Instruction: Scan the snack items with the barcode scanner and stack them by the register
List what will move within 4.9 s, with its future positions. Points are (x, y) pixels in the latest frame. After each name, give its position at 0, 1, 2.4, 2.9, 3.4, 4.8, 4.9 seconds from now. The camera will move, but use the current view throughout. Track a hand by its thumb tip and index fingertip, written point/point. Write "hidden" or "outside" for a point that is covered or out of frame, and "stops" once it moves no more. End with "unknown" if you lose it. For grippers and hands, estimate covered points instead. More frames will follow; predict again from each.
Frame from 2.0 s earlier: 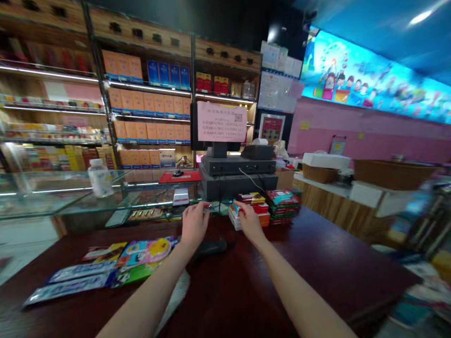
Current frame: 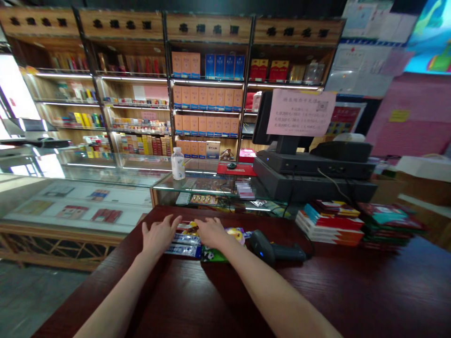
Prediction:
maroon and yellow snack box: (183, 227) (218, 203) (274, 217) (279, 219) (274, 222) (247, 210) (249, 210)
left hand: (177, 221)/(175, 217) (203, 215)/(203, 199) (255, 219)/(257, 213) (264, 227)/(261, 202) (255, 226)/(259, 205) (235, 216)/(236, 200) (235, 217)/(237, 200)
right hand: (199, 229)/(194, 221) (235, 215)/(229, 191) (292, 225)/(286, 217) (296, 218)/(291, 217) (293, 219)/(286, 217) (287, 259)/(275, 231) (290, 257)/(281, 226)

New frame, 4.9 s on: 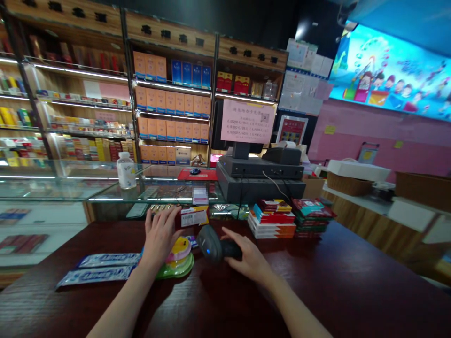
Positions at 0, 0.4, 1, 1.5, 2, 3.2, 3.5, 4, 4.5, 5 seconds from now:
maroon and yellow snack box: (192, 217) (193, 217) (195, 217) (195, 217) (203, 219) (236, 217) (258, 212) (282, 200) (277, 201) (278, 203)
black handheld barcode scanner: (218, 246) (220, 246) (220, 247) (220, 256) stops
left hand: (179, 226)/(181, 207) (182, 227)/(182, 208) (183, 228)/(183, 209) (182, 227)/(183, 208) (188, 227)/(189, 209) (226, 222)/(223, 201) (247, 221)/(242, 201) (269, 213)/(265, 197) (266, 214)/(265, 200) (267, 218)/(265, 199)
right hand: (229, 260)/(223, 229) (229, 260)/(226, 226) (229, 261)/(225, 227) (233, 268)/(222, 236) (234, 247)/(232, 224) (250, 228)/(247, 217) (274, 222)/(271, 213) (298, 205)/(295, 198) (290, 209)/(290, 200) (290, 213)/(289, 203)

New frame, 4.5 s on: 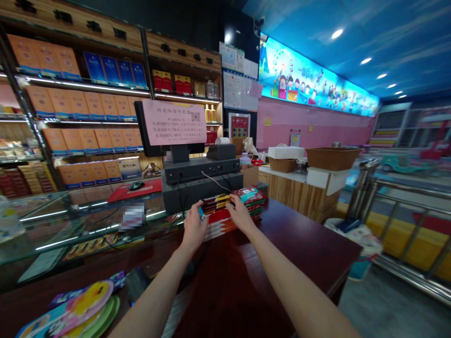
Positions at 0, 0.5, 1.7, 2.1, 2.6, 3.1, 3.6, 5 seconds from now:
pink and blue lollipop pack: (69, 313) (69, 313) (69, 313) (69, 313) (69, 313) (69, 313) (61, 318) (129, 256)
left hand: (205, 217)/(202, 203) (206, 221)/(203, 202) (166, 239)/(169, 220) (112, 263)/(121, 244) (55, 293)/(71, 274) unknown
right hand: (228, 204)/(228, 195) (228, 208)/(228, 198) (206, 226)/(203, 212) (166, 249)/(159, 235) (119, 277)/(115, 260) (94, 300)/(97, 278) (75, 329)/(86, 285) (158, 263)/(154, 231)

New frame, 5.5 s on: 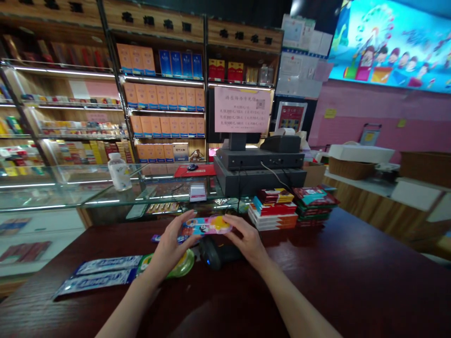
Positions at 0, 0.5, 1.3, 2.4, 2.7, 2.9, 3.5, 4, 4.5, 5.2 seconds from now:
black handheld barcode scanner: (218, 253) (218, 253) (218, 253) (216, 247) (209, 250) (206, 252) (208, 252) (216, 252) (221, 252) (221, 252)
pink and blue lollipop pack: (207, 225) (211, 220) (207, 222) (181, 213) (185, 215) (186, 215) (186, 215) (185, 214) (205, 221) (213, 222)
left hand: (197, 235)/(193, 213) (197, 234)/(187, 205) (191, 235)/(191, 211) (170, 228)/(166, 207) (173, 228)/(171, 208) (175, 229)/(173, 209) (174, 230)/(172, 209) (172, 228)/(169, 208) (189, 232)/(189, 212) (195, 232)/(199, 207)
right hand: (227, 232)/(222, 218) (232, 220)/(229, 221) (231, 221)/(227, 213) (228, 258)/(216, 229) (220, 262)/(211, 227) (217, 264)/(208, 228) (218, 265)/(210, 227) (226, 265)/(215, 231) (232, 221)/(230, 209) (231, 221)/(228, 216)

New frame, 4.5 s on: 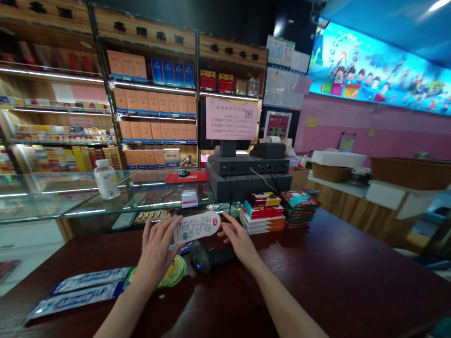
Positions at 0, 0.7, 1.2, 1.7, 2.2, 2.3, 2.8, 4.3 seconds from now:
pink and blue lollipop pack: (197, 226) (204, 227) (219, 220) (244, 230) (271, 239) (274, 240) (277, 247) (272, 242)
left hand: (180, 239)/(181, 218) (186, 239)/(190, 213) (206, 233)/(202, 212) (231, 244)/(229, 224) (258, 261)/(259, 243) (262, 263)/(262, 246) (268, 264)/(265, 253) (266, 252)/(265, 243)
right hand: (223, 225)/(222, 214) (222, 226)/(220, 221) (242, 222)/(236, 215) (269, 231)/(262, 229) (294, 238)/(287, 230) (298, 239)/(291, 231) (302, 246)/(295, 234) (292, 245)/(290, 230)

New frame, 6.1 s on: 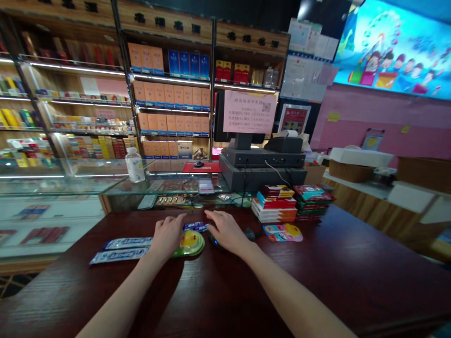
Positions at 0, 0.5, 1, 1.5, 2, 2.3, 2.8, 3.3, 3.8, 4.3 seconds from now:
green panda lollipop pack: (181, 242) (181, 242) (182, 240) (196, 223) (217, 215) (221, 211) (222, 207) (222, 209) (220, 212) (215, 210)
left hand: (179, 225)/(185, 216) (175, 230)/(181, 223) (175, 229)/(181, 223) (187, 236)/(186, 210) (205, 226)/(210, 204) (205, 217)/(212, 207) (203, 210)/(207, 205) (208, 214)/(204, 198) (207, 223)/(205, 199) (202, 221)/(197, 200)
right hand: (210, 226)/(204, 212) (189, 247)/(187, 224) (188, 248)/(186, 219) (210, 231)/(208, 204) (233, 223)/(234, 200) (237, 219)/(240, 197) (242, 207)/(240, 198) (240, 207)/(237, 204) (239, 208)/(236, 206) (237, 210)/(232, 204)

